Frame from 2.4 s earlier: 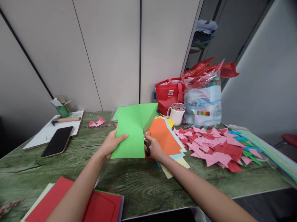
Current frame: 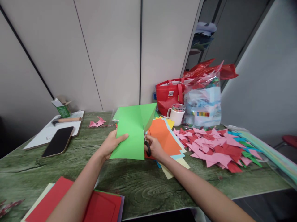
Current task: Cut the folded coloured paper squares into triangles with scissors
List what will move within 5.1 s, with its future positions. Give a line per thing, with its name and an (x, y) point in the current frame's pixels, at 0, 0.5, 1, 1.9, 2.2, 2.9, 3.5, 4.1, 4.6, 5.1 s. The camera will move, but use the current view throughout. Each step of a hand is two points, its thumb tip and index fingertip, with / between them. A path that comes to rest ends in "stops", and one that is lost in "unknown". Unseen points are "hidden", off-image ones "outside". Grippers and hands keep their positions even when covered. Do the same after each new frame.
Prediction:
green paper sheet: (131, 131) (131, 131) (131, 131) (131, 131) (131, 131) (131, 131) (131, 131) (132, 135) (133, 136) (133, 137)

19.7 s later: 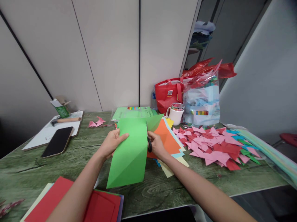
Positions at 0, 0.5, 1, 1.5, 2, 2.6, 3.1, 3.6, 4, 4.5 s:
black-handled scissors: (148, 139) (149, 139) (149, 139) (149, 138) (149, 138) (149, 138) (149, 138) (150, 138) (150, 138) (154, 132)
right hand: (141, 141)/(144, 140) (141, 140)/(144, 139) (142, 140)/(145, 140) (143, 139)/(145, 140) (143, 139)/(146, 141) (143, 139)/(146, 141) (143, 139)/(146, 140) (143, 139)/(143, 137) (143, 138)/(144, 137) (148, 132)/(149, 135)

